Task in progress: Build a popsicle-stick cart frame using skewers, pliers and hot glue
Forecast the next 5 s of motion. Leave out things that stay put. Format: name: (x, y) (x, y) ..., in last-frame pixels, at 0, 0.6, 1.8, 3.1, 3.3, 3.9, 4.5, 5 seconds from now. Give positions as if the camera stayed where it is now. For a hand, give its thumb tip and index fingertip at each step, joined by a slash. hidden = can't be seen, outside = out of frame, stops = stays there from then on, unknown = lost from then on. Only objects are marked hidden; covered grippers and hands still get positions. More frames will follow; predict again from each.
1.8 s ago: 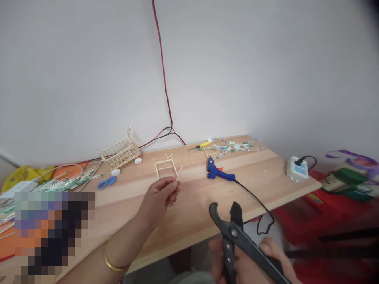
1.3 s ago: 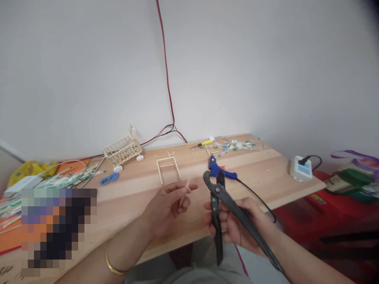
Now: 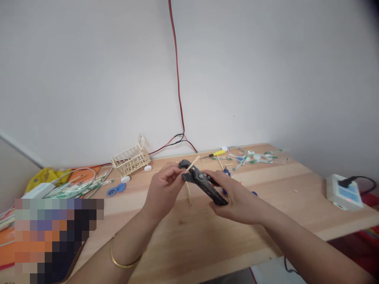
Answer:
black cutting pliers: (203, 181) (204, 182) (232, 205) (221, 181) stops
thin wooden stick: (191, 166) (193, 168) hidden (163, 195) (162, 196) (147, 189) (141, 182) (141, 181)
left hand: (188, 174)/(190, 177) (190, 176)/(194, 179) (215, 192)/(213, 202) (167, 204)/(163, 201) (164, 202)/(161, 200) (158, 187)/(155, 186) (148, 181)/(151, 182) (146, 180)/(150, 181)
right hand: (219, 205)/(200, 178) (219, 202)/(202, 183) (234, 217)/(235, 224) (193, 203)/(196, 197) (190, 202)/(193, 201) (185, 164)/(181, 165) (222, 153)/(221, 155) (231, 155)/(234, 154)

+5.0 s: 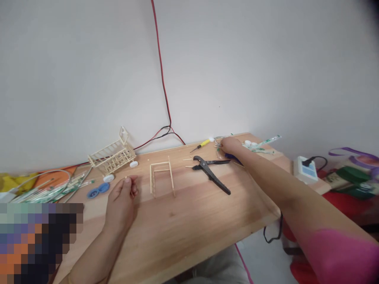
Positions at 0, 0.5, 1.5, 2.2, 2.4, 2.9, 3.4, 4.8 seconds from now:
black cutting pliers: (209, 170) (209, 170) (209, 170) (209, 170) (209, 170) (209, 170) (209, 170) (226, 207)
thin wooden stick: (126, 180) (125, 179) (192, 204) (191, 212) (191, 212) (203, 219) (197, 214) (187, 206)
thin wooden stick: hidden (224, 136) (200, 195) (204, 199) (205, 198) (207, 198) (194, 195) (195, 194)
left hand: (132, 178)/(137, 178) (134, 179)/(137, 175) (202, 204)/(203, 212) (202, 209)/(202, 216) (202, 210)/(204, 215) (208, 211)/(212, 215) (203, 205)/(204, 205) (193, 202)/(199, 204)
right hand: (217, 145)/(219, 145) (224, 132)/(223, 134) (203, 202)/(205, 204) (206, 210)/(204, 211) (206, 210)/(205, 211) (205, 211)/(207, 212) (204, 222)/(206, 211) (235, 228)/(227, 200)

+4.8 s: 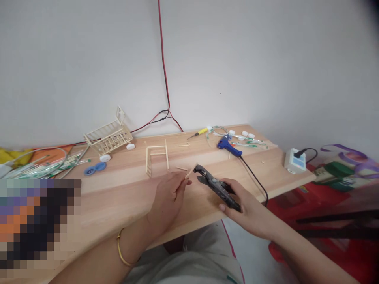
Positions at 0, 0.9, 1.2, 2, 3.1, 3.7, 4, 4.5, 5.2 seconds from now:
black cutting pliers: (216, 186) (207, 188) (207, 189) (207, 187) (209, 179) (213, 160) stops
thin wooden stick: (180, 185) hidden hidden hidden (131, 145) (149, 182) (153, 183) (134, 170) (144, 182)
thin wooden stick: (188, 174) (194, 176) (195, 178) (195, 178) (134, 145) (157, 182) (160, 185) (155, 171) (159, 171)
left hand: (185, 181)/(191, 183) (185, 184)/(193, 176) (186, 186)/(194, 180) (183, 190)/(189, 193) (141, 151)/(140, 146) (150, 187)/(146, 186) (151, 186)/(147, 187) (136, 173)/(140, 172) (147, 174)/(150, 175)
right hand: (222, 205)/(217, 181) (213, 204)/(213, 194) (211, 203)/(218, 201) (213, 196)/(224, 202) (216, 196)/(211, 172) (181, 170)/(179, 166) (167, 181)/(168, 184) (167, 170)/(166, 173) (169, 174)/(166, 168)

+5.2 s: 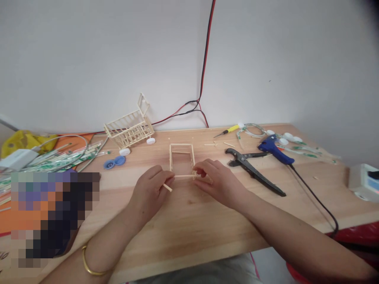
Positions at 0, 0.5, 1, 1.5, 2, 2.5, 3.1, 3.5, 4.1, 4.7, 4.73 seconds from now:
thin wooden stick: (168, 187) (171, 192) (175, 194) (175, 179) (168, 177) (168, 176) (173, 183) stops

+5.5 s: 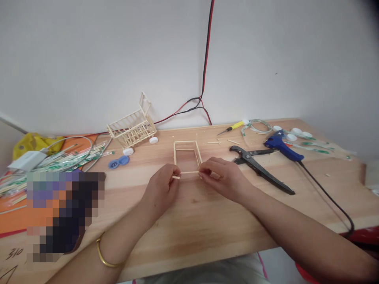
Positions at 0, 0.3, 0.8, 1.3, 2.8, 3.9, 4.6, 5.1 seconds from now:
thin wooden stick: (176, 177) (177, 179) (179, 181) (180, 182) stops

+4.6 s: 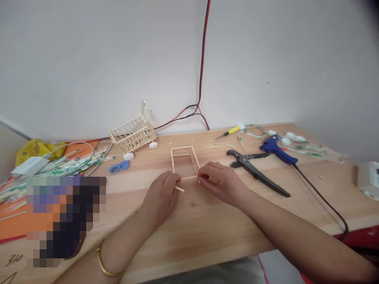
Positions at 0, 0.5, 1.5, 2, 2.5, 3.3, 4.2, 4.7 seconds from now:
thin wooden stick: (179, 189) (179, 189) (178, 189) (178, 188) (179, 188) (175, 183) (163, 172) (169, 180)
left hand: (176, 184)/(181, 186) (176, 184)/(180, 185) (175, 184)/(180, 185) (176, 184)/(181, 186) (175, 184)/(181, 186) (174, 184)/(177, 176) (174, 183)/(166, 176) (175, 185)/(170, 182)
right hand: (203, 178)/(200, 180) (202, 178)/(199, 180) (203, 178)/(200, 181) (202, 179)/(200, 180) (202, 179)/(199, 179) (201, 181)/(198, 176) (213, 181)/(207, 171) (206, 186)/(202, 174)

